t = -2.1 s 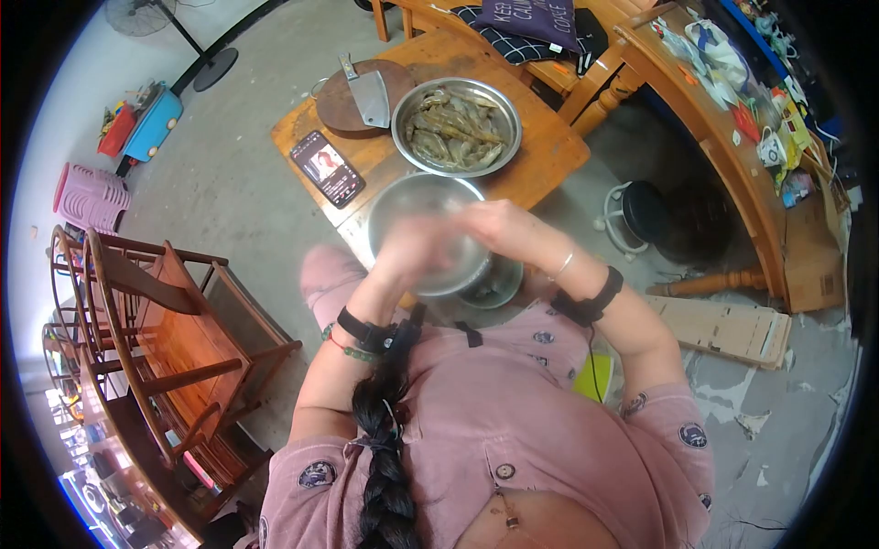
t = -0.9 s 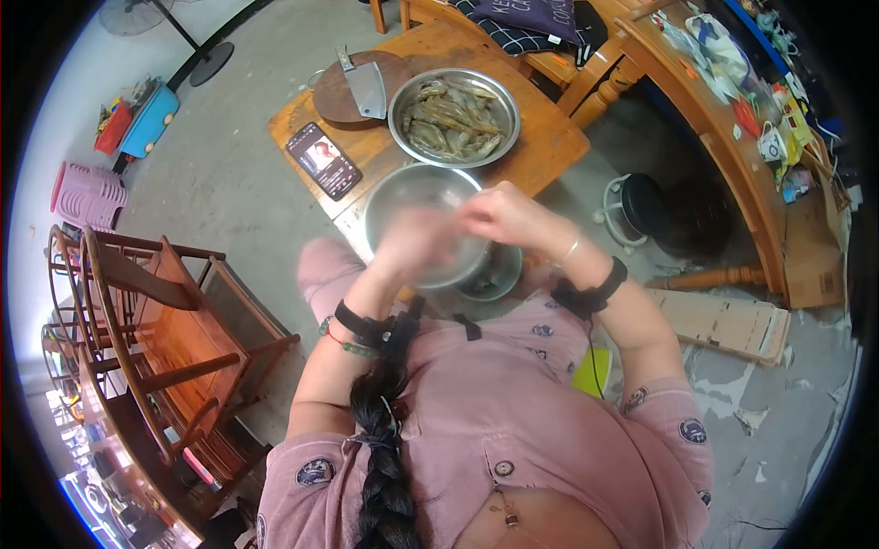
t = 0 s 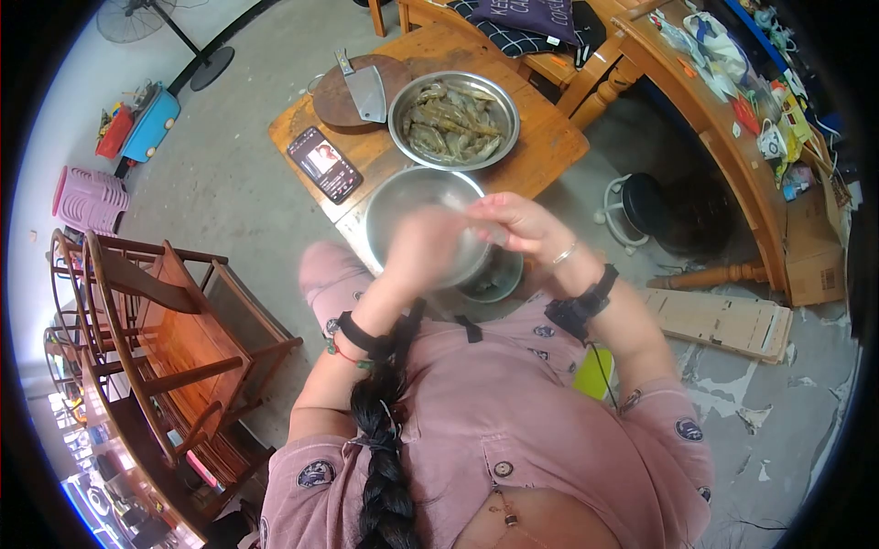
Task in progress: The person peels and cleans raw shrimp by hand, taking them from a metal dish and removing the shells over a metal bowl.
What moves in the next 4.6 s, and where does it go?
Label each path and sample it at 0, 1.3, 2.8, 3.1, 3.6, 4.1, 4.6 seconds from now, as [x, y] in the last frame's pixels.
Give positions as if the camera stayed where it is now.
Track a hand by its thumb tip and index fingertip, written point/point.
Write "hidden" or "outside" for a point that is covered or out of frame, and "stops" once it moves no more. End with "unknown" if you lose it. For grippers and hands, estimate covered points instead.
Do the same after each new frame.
raw shrimp: [470, 220] [421, 216] hidden hidden hidden hidden hidden
raw shrimp: hidden hidden [456, 144] [462, 192] [449, 209] [455, 208] [458, 205]
left hand: [465, 222]/[465, 217] [420, 200]/[428, 206] [441, 198]/[431, 174] [459, 204]/[455, 189] [451, 213]/[447, 214] [453, 207]/[452, 207] [453, 205]/[454, 200]
right hand: [473, 205]/[464, 208] [526, 242]/[525, 242] [462, 144]/[467, 142] [467, 201]/[469, 196] [466, 220]/[461, 211] [461, 219]/[466, 209] [458, 211]/[473, 206]

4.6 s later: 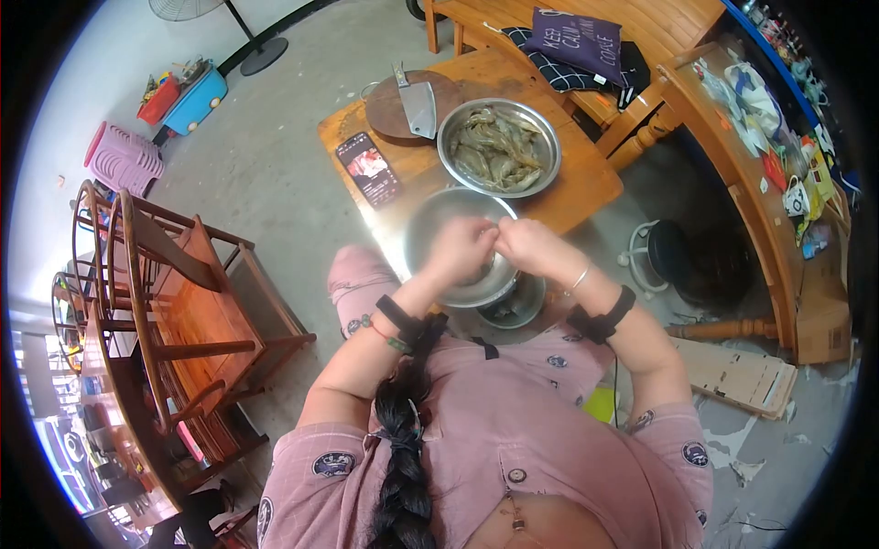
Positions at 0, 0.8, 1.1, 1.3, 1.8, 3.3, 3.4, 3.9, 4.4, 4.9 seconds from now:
raw shrimp: [496, 229] [501, 213] [503, 214] [506, 216] [504, 210] [513, 220] [513, 222] [502, 231] [511, 232] [513, 233]
right hand: [496, 235]/[509, 232] [501, 227]/[516, 219] [502, 230]/[518, 221] [502, 228]/[518, 224] [511, 216]/[521, 213] [517, 208]/[521, 229] [520, 211]/[524, 231] [509, 236]/[518, 230] [513, 221]/[512, 237] [519, 225]/[522, 238]

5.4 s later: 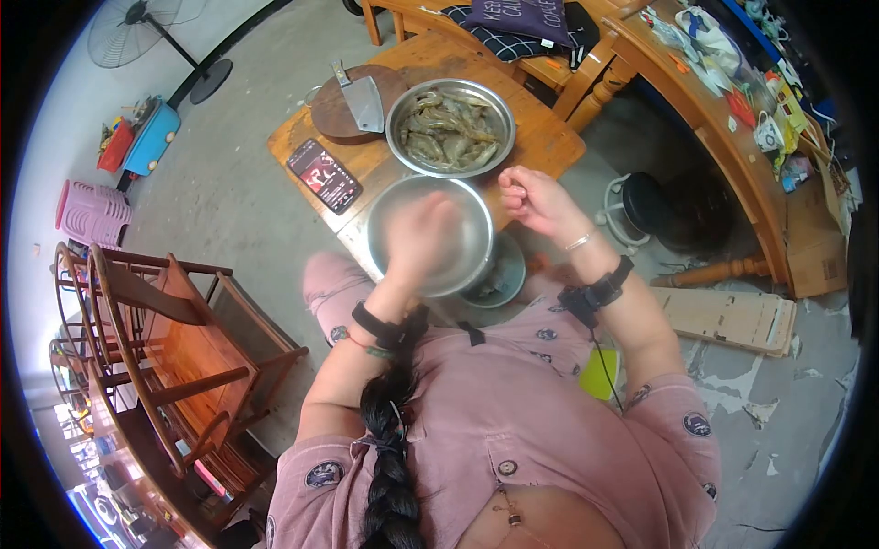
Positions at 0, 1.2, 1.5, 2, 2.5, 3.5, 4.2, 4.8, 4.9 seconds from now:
left hand: [447, 206]/[447, 196] [449, 214]/[448, 207] [450, 210]/[448, 196] [448, 209]/[445, 197] [442, 205]/[439, 198] [449, 209]/[452, 193] [429, 199]/[431, 185] [434, 205]/[433, 203] [433, 204]/[434, 202]
right hand: [507, 168]/[510, 182] [463, 202]/[456, 207] [469, 200]/[461, 204] [469, 205]/[465, 209] [474, 197]/[468, 200] [477, 200]/[474, 206] [516, 243]/[521, 237] [518, 243]/[516, 244] [515, 237]/[512, 236]

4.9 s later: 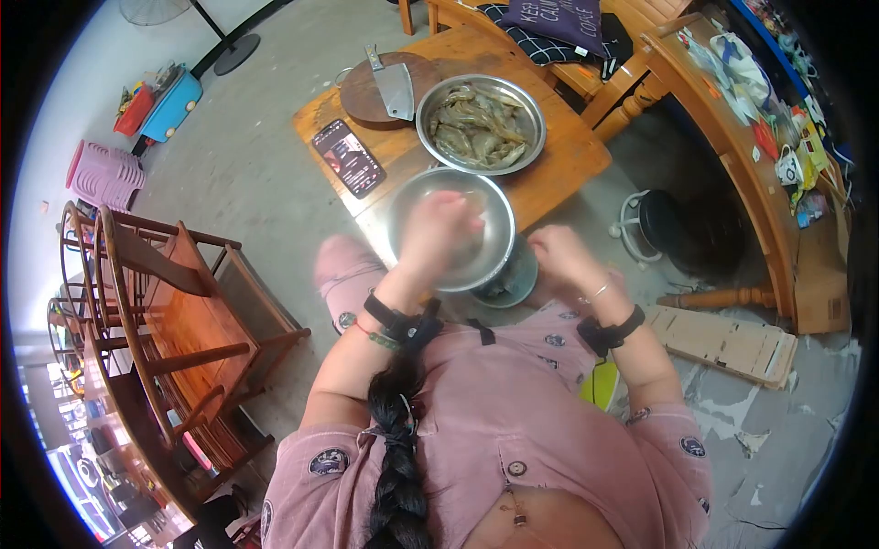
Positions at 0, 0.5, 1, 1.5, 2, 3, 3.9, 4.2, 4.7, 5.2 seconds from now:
raw shrimp: [471, 202] [493, 191] [493, 186] [495, 189] [496, 196] [497, 207] [492, 210] [497, 222] [499, 204] [495, 214]
left hand: [460, 198]/[461, 196] [478, 198]/[479, 192] [486, 193]/[492, 196] [489, 193]/[495, 207] [488, 197]/[497, 216] [484, 191]/[485, 221] [473, 187]/[479, 222] [478, 195]/[480, 227] [475, 187]/[481, 216] [477, 194]/[481, 225]
right hand: [537, 240]/[533, 239] [493, 200]/[485, 193] [501, 197]/[495, 188] [499, 198]/[491, 187] [499, 203]/[492, 196] [506, 210]/[489, 193] [505, 210]/[491, 196] [506, 210]/[496, 201] [504, 209]/[489, 193] [506, 210]/[495, 202]

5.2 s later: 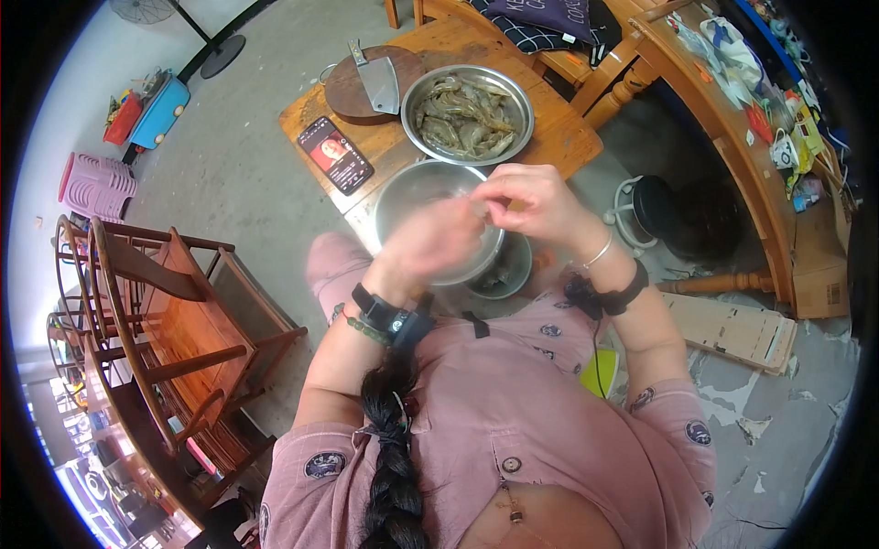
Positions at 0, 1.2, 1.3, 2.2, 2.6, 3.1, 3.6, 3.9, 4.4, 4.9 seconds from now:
raw shrimp: [481, 206] [449, 192] [449, 193] [459, 202] [471, 208] [468, 211] [472, 210] [472, 202] stops
left hand: [462, 186]/[468, 217] [444, 187]/[447, 200] [441, 194]/[445, 203] [453, 205]/[453, 219] [471, 211]/[472, 224] [470, 212]/[471, 227] [471, 208]/[473, 223] [469, 203]/[470, 216] stops
right hand: [492, 202]/[480, 194] [518, 219]/[523, 215] [521, 231]/[527, 227] [526, 240]/[528, 240] [482, 211]/[480, 194] [477, 221]/[476, 212] [480, 213]/[480, 208] [479, 207]/[473, 198] [479, 208]/[469, 197] [478, 208]/[473, 203]

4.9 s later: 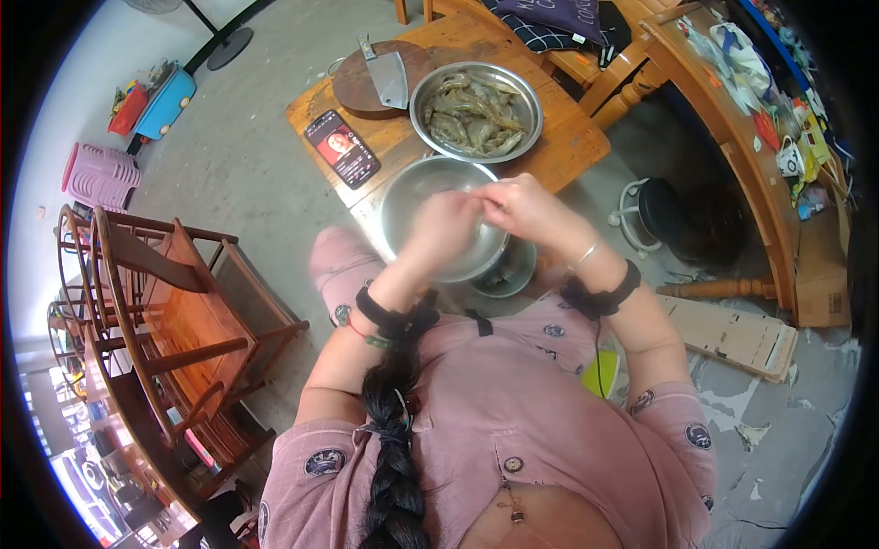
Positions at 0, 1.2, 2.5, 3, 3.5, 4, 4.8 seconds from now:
right hand: [487, 205]/[482, 201] [488, 201]/[481, 193] [494, 197]/[482, 182] stops

